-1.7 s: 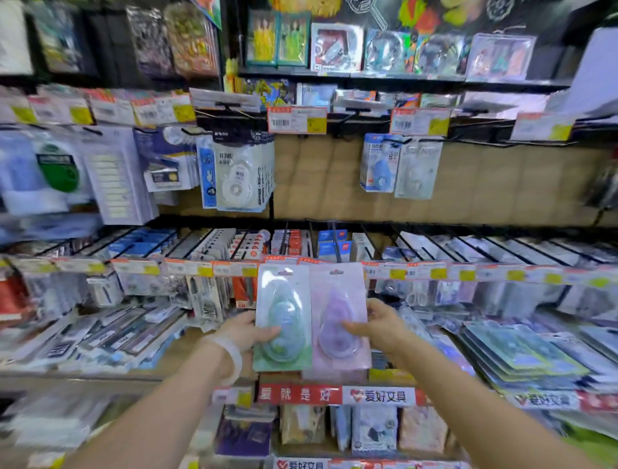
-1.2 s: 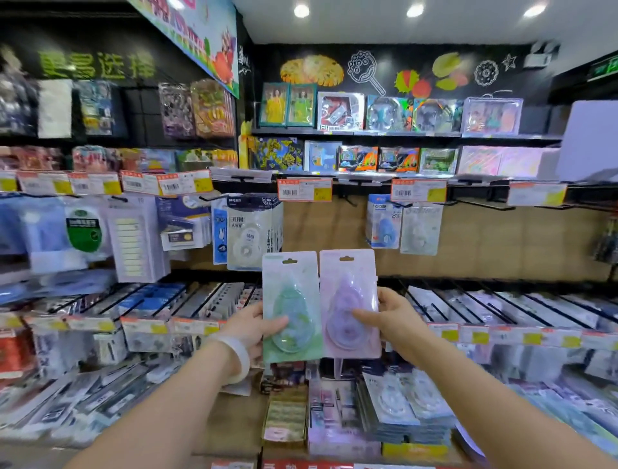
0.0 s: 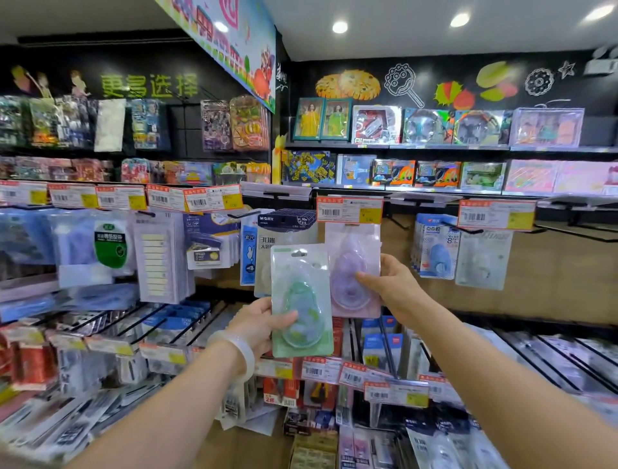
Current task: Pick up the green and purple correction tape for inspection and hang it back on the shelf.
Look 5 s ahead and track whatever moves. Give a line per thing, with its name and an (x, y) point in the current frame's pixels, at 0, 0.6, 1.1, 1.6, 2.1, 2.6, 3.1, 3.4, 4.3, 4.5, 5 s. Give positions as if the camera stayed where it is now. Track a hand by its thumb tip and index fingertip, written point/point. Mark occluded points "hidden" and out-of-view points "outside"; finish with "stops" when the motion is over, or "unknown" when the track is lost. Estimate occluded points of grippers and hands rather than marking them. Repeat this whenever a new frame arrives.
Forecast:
green correction tape pack: (301, 301) (315, 305) (326, 301) (351, 296) (351, 268) (349, 263) (347, 257) (347, 252) stops
purple correction tape pack: (352, 270) (345, 254) (352, 239) stops
left hand: (297, 313)/(295, 302) (311, 321)/(309, 307) (321, 318)/(318, 305) (348, 312)/(336, 298) (343, 275)/(328, 260) (341, 272)/(329, 259) (342, 277)/(320, 264) (347, 311)/(333, 293) outside/(424, 468) outside (445, 464)/(418, 454)
right hand: (353, 272)/(362, 258) (350, 263)/(358, 252) (365, 268)/(369, 278) (358, 304)/(365, 298) (361, 270)/(364, 264) (358, 266)/(363, 261) (355, 268)/(368, 265) (363, 303)/(375, 290) outside outside (494, 466)/(498, 448)

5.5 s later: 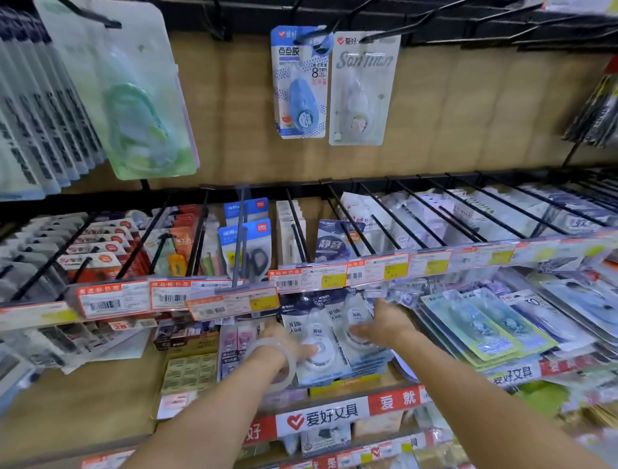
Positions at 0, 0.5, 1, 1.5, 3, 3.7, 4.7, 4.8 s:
white correction tape pack with navy top: (357, 329) (357, 329) (362, 333) (388, 384) (219, 106) (227, 115) (215, 48) (215, 48)
white correction tape pack with navy top: (315, 343) (312, 339) (304, 349) (311, 397) (84, 141) (110, 138) (181, 159) (192, 157)
left hand: (320, 346)/(279, 337) (313, 343)/(274, 336) (306, 351)/(273, 356) (322, 430)/(286, 403) (103, 180)/(95, 159) (122, 174)/(115, 154) (191, 195)/(184, 174) (205, 192)/(197, 171)
right hand: (350, 326)/(377, 305) (351, 328)/(377, 321) (365, 338)/(375, 326) (386, 397)/(394, 371) (219, 131)/(243, 111) (232, 138)/(243, 118) (229, 145)/(236, 156) (221, 170)/(234, 163)

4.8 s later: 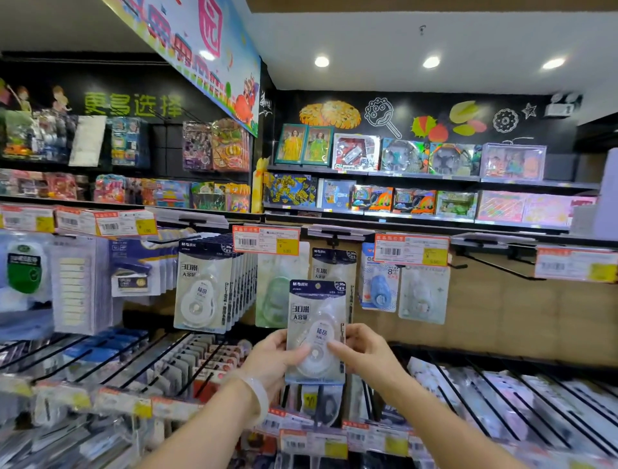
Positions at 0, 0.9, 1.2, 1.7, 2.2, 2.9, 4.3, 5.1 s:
white correction tape pack with navy top: (316, 332) (330, 303) (331, 297) (332, 282) (331, 277) (332, 268) stops
left hand: (313, 349)/(311, 334) (325, 321)/(309, 307) (327, 310)/(313, 302) (321, 314)/(313, 283) (323, 315)/(313, 280) (338, 363)/(342, 333) outside outside
right hand: (326, 338)/(333, 333) (339, 318)/(345, 308) (336, 320)/(350, 310) (337, 301)/(349, 293) (338, 293)/(349, 287) (357, 359)/(357, 339) outside outside

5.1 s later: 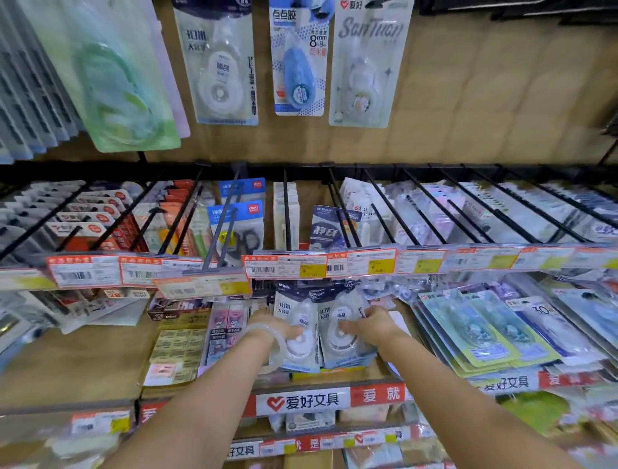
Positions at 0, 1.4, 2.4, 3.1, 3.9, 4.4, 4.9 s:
white correction tape pack with navy top: (344, 324) (492, 416) outside outside (160, 0) hidden hidden
white correction tape pack with navy top: (296, 329) (295, 329) (74, 116) (75, 115) (137, 137) (175, 141) (179, 93)
left hand: (303, 330)/(267, 322) (307, 346)/(287, 316) (88, 138)/(80, 119) (86, 135)/(74, 117) (143, 156)/(129, 136) (184, 159)/(168, 136) (183, 114)/(142, 85)
right hand: (339, 323)/(360, 311) (393, 325)/(406, 288) (210, 105)/(229, 82) (197, 103)/(208, 87) (220, 74)/(235, 87) (192, 122)/(206, 136) (198, 114)/(210, 99)

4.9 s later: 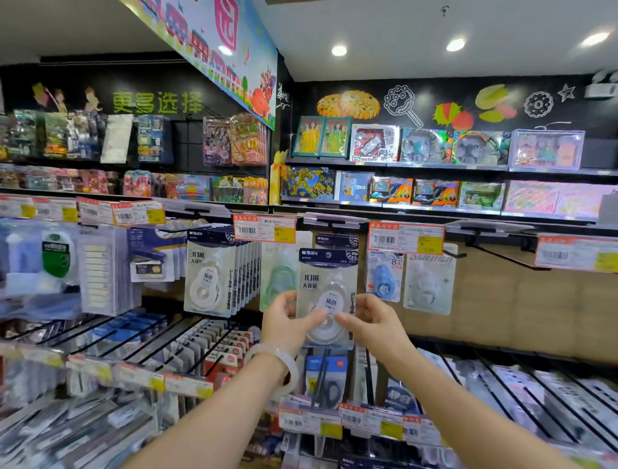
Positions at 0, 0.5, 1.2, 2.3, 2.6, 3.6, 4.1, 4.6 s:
white correction tape pack with navy top: (326, 298) (327, 292) (335, 274) (333, 266) stops
left hand: (327, 309)/(309, 292) (327, 301)/(312, 283) (332, 285)/(318, 270) (335, 322)/(331, 302) (340, 366)/(339, 347) outside outside outside
right hand: (335, 310)/(341, 303) (333, 305)/(339, 298) (341, 280)/(355, 275) (346, 322)/(355, 307) (370, 364)/(372, 344) outside outside outside

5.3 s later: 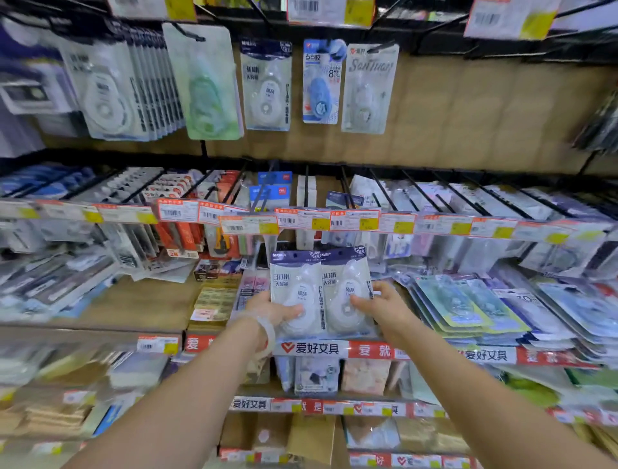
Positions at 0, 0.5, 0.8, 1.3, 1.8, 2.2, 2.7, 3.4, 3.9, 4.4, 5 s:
white correction tape pack with navy top: (347, 292) (336, 240) (321, 185) (275, 102) (255, 81) (255, 82) (262, 80) (262, 77) (249, 18) (249, 18) hidden
white correction tape pack with navy top: (296, 295) (271, 246) (252, 192) (204, 106) (188, 91) (193, 94) (209, 106) (217, 113) (245, 117) (247, 91) (252, 89)
left hand: (306, 312)/(291, 300) (282, 263)/(266, 245) (267, 215)/(253, 199) (223, 136)/(212, 120) (208, 120)/(197, 107) (208, 125)/(198, 110) (223, 135)/(212, 120) (228, 142)/(220, 128) (255, 149)/(247, 132) (255, 113)/(231, 95) (257, 108)/(223, 87)
right hand: (345, 297)/(359, 290) (336, 247)/(353, 234) (324, 195)/(339, 188) (281, 118)/(296, 109) (264, 103)/(275, 89) (264, 103)/(272, 93) (268, 95)/(283, 95) (280, 95)/(292, 105) (255, 131)/(265, 128) (259, 99)/(267, 97) (264, 103)/(278, 102)

